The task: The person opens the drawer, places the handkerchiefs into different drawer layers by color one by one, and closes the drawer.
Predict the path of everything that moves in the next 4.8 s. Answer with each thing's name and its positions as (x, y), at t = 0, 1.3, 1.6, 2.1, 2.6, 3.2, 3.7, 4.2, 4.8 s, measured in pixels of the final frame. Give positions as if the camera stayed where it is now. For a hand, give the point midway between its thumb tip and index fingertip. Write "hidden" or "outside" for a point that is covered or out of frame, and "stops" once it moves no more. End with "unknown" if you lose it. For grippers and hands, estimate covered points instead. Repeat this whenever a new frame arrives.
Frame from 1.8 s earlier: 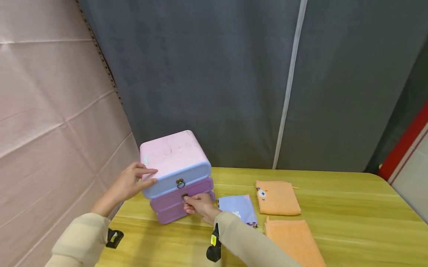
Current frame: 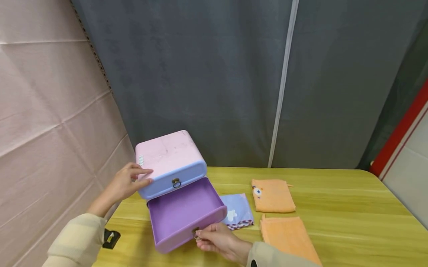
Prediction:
right hand: (195, 238) (197, 251) (201, 252) (225, 240) (273, 217) (306, 216) (308, 224) (305, 226) (303, 227)

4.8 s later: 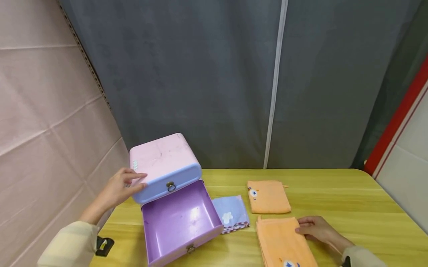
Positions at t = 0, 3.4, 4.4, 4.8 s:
orange handkerchief with bear face: (285, 243) (288, 236) (269, 219) hidden
right hand: (298, 228) (290, 223) (276, 203) unknown

